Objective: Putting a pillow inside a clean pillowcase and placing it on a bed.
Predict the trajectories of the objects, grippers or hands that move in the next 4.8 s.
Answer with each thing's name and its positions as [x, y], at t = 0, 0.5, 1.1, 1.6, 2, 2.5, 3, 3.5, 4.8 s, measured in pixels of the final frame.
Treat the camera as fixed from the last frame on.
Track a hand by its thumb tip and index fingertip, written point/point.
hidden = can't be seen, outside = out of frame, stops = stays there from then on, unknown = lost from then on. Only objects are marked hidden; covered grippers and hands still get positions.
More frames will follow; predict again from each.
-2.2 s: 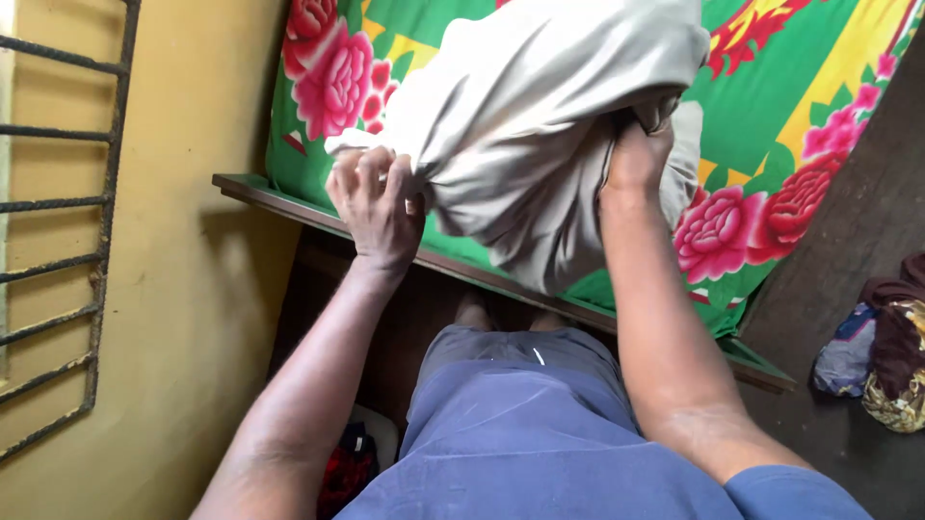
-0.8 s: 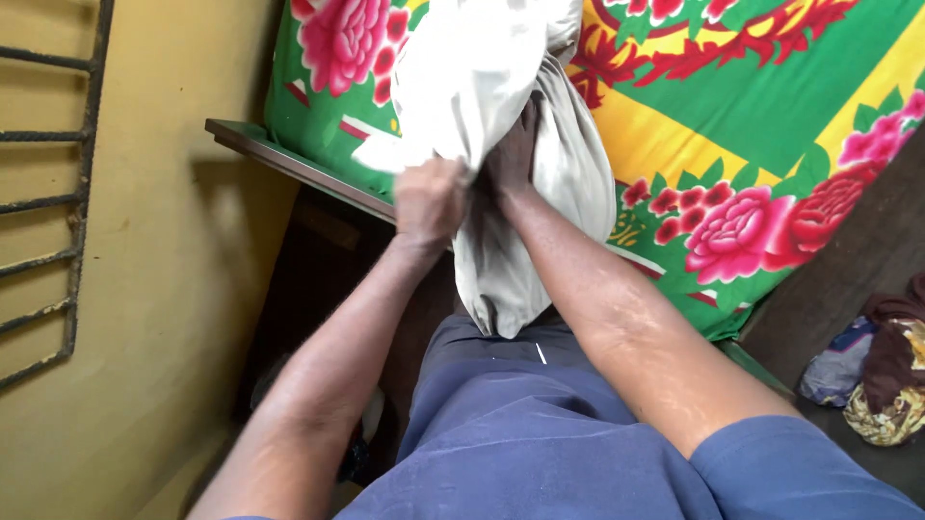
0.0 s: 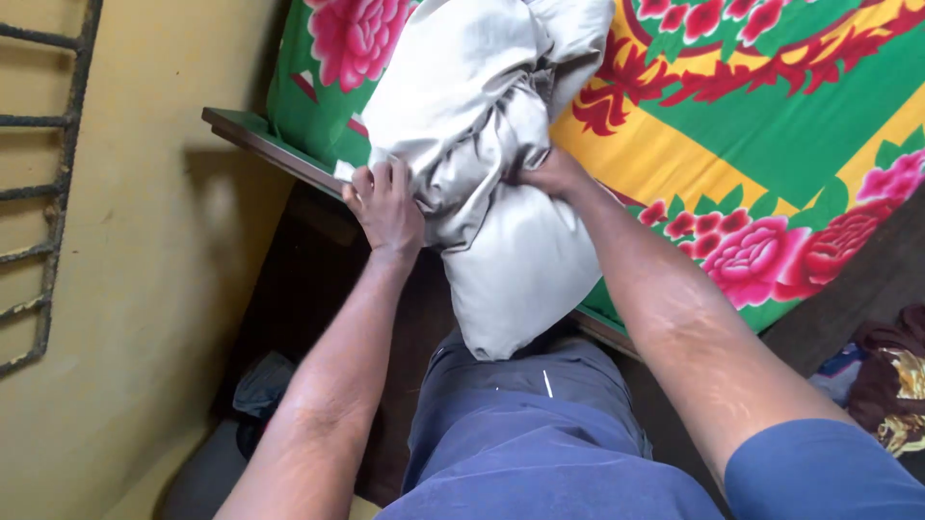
off-white pillow: [517, 246] [485, 245] [520, 292] [551, 310] [555, 275] [581, 307] [564, 328] [572, 349] [585, 341]
off-white pillowcase: [470, 87] [485, 39] [554, 52] [517, 130] [520, 142] [557, 124] [554, 121] [545, 159] [567, 137]
left hand: [400, 195]/[400, 163] [431, 183]/[434, 165] [407, 143]/[414, 137] [498, 197]/[493, 183] [527, 266]/[537, 236] [525, 229]/[499, 174] [564, 191]/[545, 155] [569, 206]/[567, 211] [546, 209]/[550, 202]
right hand: [508, 176]/[534, 134] [576, 132]/[562, 129] [653, 205]/[621, 192] [501, 276]/[499, 226] [526, 195]/[538, 160] [599, 206]/[615, 172] [622, 244]/[628, 220] [650, 296]/[646, 244] [581, 314]/[602, 268]

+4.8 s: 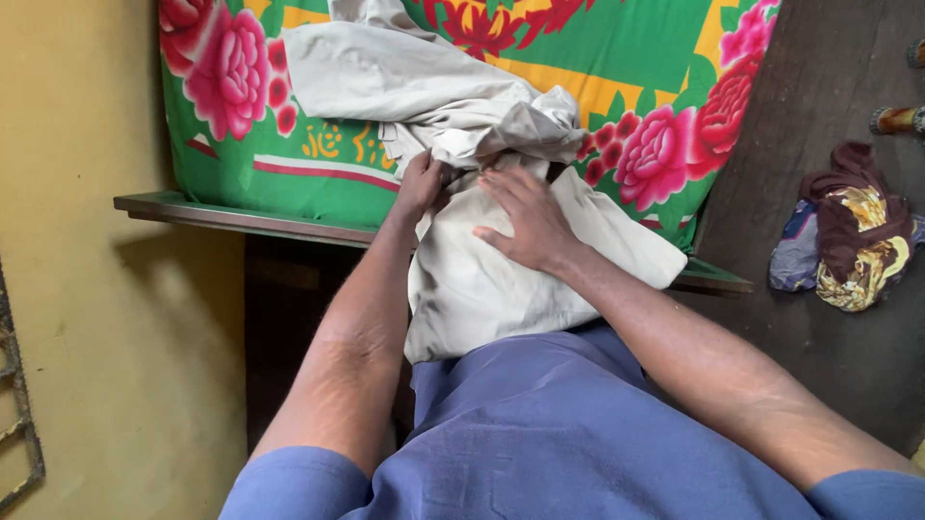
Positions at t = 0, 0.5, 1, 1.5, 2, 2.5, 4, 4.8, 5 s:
off-white pillow: [513, 260] [536, 235] [519, 248] [543, 236] [535, 215] [486, 229] [515, 207] [515, 247] [538, 278]
off-white pillowcase: [434, 94] [449, 96] [437, 118] [449, 102] [452, 55] [478, 53] outside [584, 16] [574, 28]
left hand: [442, 163]/[447, 158] [468, 199]/[460, 182] [423, 238]/[396, 211] [464, 182]/[452, 157] [486, 84]/[457, 43] [444, 109]/[444, 84] outside [474, 59]/[483, 55] [527, 101]/[528, 90]
right hand: [482, 228]/[485, 183] [467, 194]/[480, 161] [502, 208]/[510, 187] [453, 225]/[469, 163] [528, 168]/[523, 119] [543, 182]/[530, 143] [631, 116]/[597, 110] [584, 151]/[604, 110] [604, 164]/[679, 87]

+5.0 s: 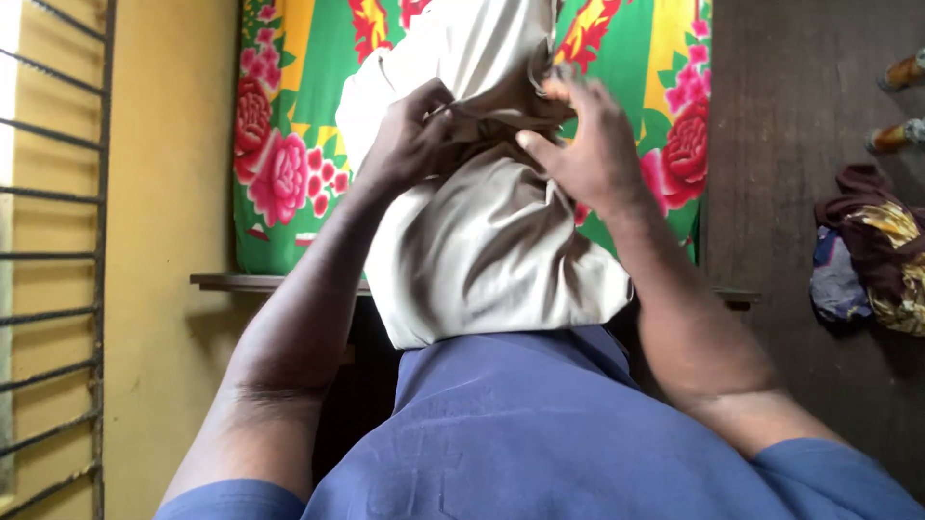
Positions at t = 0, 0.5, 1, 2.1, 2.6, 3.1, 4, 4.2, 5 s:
off-white pillow: [484, 246] [456, 256] [466, 261] [452, 271] [444, 260] [443, 268] [479, 263] [482, 264] [482, 270]
off-white pillowcase: [462, 65] [422, 114] [437, 124] [431, 154] [414, 151] [442, 152] [450, 143] [461, 142] [478, 160]
left hand: [444, 114]/[446, 108] [392, 164]/[403, 133] [430, 170]/[415, 162] [377, 243]/[373, 226] [377, 227]/[376, 236] [368, 224]/[372, 220] [418, 199]/[416, 195] [441, 206]/[445, 192] [413, 223]/[412, 213]
right hand: [515, 152]/[545, 89] [464, 163]/[464, 148] [468, 158]/[461, 130] [511, 184]/[515, 174] [490, 145]/[506, 129] [474, 196]/[475, 178] [490, 211]/[480, 194] [519, 161]/[509, 150] [527, 209]/[541, 182]

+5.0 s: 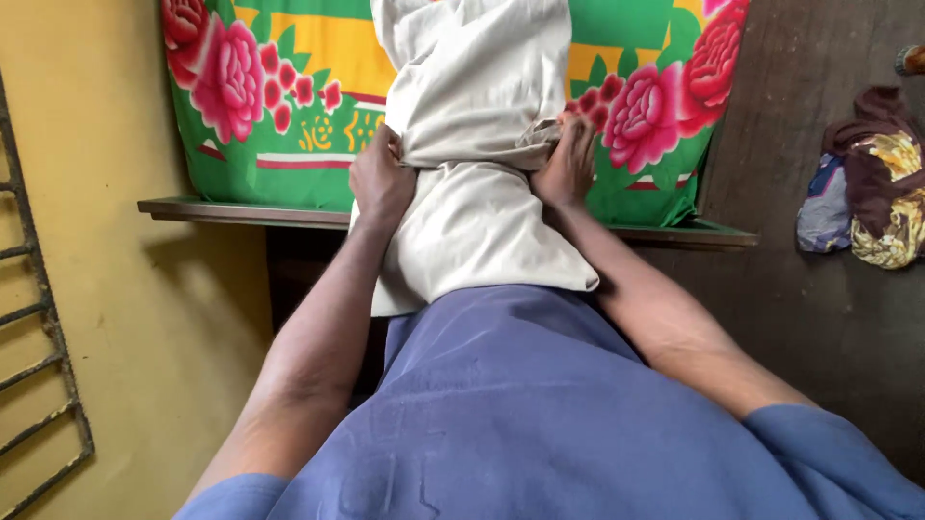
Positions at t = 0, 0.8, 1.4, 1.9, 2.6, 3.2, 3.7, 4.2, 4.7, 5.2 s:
off-white pillow: [477, 224] [446, 192] [399, 157] [531, 198] [542, 185] [512, 185] [490, 194] [518, 162] [509, 208] [500, 191]
off-white pillowcase: [477, 87] [475, 64] [428, 15] [474, 45] [475, 67] [472, 53] [453, 63] outside [458, 86] [481, 64]
left hand: [397, 164]/[396, 153] [413, 138]/[414, 126] [318, 71]/[336, 66] [377, 187]/[376, 185] [514, 138]/[498, 111] [481, 134]/[464, 108] [416, 172]/[397, 153] [426, 84]/[418, 78] [409, 168]/[387, 159] [387, 161]/[378, 157]
right hand: [532, 151]/[552, 120] [514, 88]/[512, 60] [500, 103]/[508, 68] [456, 88]/[456, 78] [495, 153]/[474, 141] [542, 107]/[538, 83] [535, 122]/[525, 107] [531, 5]/[506, 8] [580, 117]/[586, 102] [578, 86]/[585, 83]

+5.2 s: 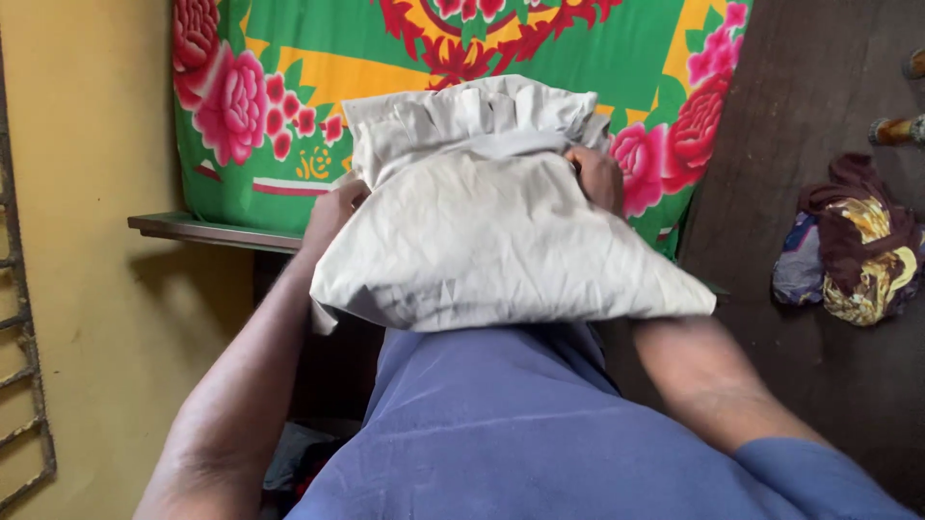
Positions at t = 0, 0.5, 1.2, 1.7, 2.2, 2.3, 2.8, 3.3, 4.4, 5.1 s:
off-white pillow: [484, 238] [491, 230] [487, 252] [479, 240] [464, 250] [466, 257] [458, 258] [475, 244] [506, 218] [510, 211]
off-white pillowcase: [474, 118] [480, 91] [468, 153] [495, 139] [492, 174] [477, 179] [470, 182] [453, 193] [431, 196] [480, 87]
left hand: [375, 203]/[367, 198] [342, 156]/[334, 139] [355, 226]/[356, 220] [411, 230]/[385, 191] [412, 220]/[405, 191] [393, 210]/[391, 192] [340, 206]/[343, 191] [425, 151]/[426, 136] [448, 109]/[440, 114] [406, 198]/[385, 169]
right hand: [565, 146]/[572, 142] [606, 119]/[631, 120] [565, 231]/[578, 201] [555, 212]/[563, 206] [507, 260]/[541, 203] [518, 254]/[542, 218] [530, 317]/[563, 220] [518, 239]/[527, 211] [493, 280]/[598, 214] [562, 122]/[598, 114]

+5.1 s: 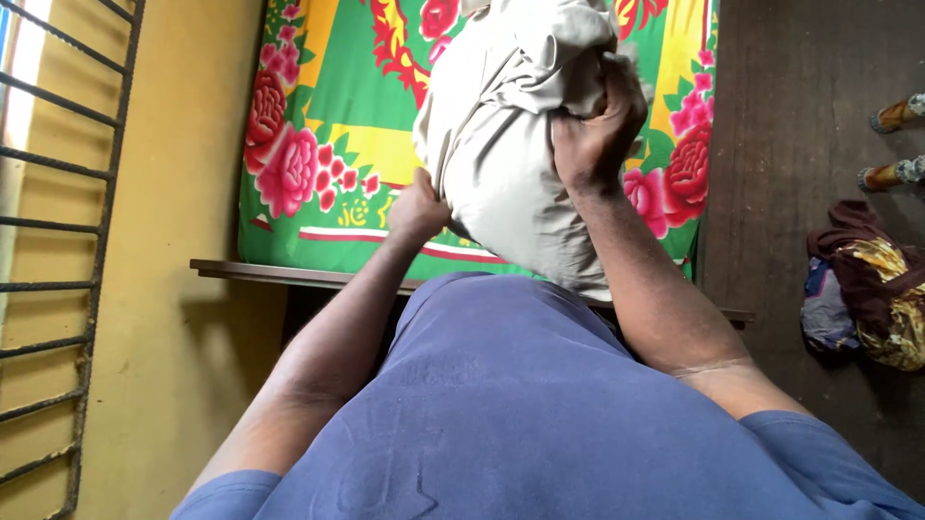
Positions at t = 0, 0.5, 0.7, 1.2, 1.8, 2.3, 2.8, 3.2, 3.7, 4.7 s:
off-white pillow: [528, 181] [535, 173] [510, 177] [462, 171] [456, 173] [418, 161] [447, 203] [430, 203] [439, 86] [488, 162]
off-white pillowcase: [499, 79] [476, 110] [451, 147] [404, 181] [400, 171] [380, 153] [361, 188] [389, 214] [377, 143] [430, 142]
left hand: [439, 194]/[422, 170] [451, 117]/[460, 106] [453, 102]/[455, 98] [425, 156]/[410, 122] [431, 174]/[409, 178] [394, 126]/[401, 116] [422, 125]/[426, 118] [309, 140]/[316, 140] [299, 193]/[304, 184] [294, 193]/[296, 199]
right hand: [562, 82]/[587, 66] [573, 159]/[633, 112] [499, 239]/[498, 168] [475, 160]/[448, 128] [471, 156]/[478, 129] [447, 191]/[444, 121] [474, 193]/[463, 154] [478, 239]/[476, 181] [489, 96]/[480, 61] [566, 128]/[567, 108]

